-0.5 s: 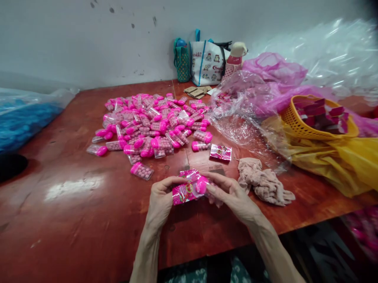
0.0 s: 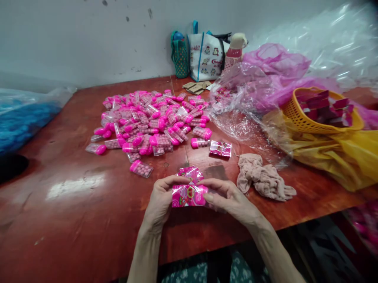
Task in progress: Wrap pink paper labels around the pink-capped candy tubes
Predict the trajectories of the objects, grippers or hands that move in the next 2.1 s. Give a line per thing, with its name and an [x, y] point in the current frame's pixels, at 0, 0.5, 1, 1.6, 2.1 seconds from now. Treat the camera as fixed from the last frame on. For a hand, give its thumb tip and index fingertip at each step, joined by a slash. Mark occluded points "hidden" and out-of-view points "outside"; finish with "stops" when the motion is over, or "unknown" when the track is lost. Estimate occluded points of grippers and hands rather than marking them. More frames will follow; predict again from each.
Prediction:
pink printed paper label: [187, 196] [184, 179] [184, 179] [187, 182] [179, 180]
pink-capped candy tube: [206, 196] [206, 188] [209, 197] [209, 197] [198, 198]
left hand: [190, 190]/[189, 182] [195, 185]/[194, 174] [200, 187]/[199, 181] [202, 189]/[202, 189] [196, 189]/[196, 189]
right hand: [204, 196]/[197, 187] [204, 189]/[203, 176] [201, 199]/[201, 204] [204, 198]/[200, 202] [203, 204]/[195, 199]

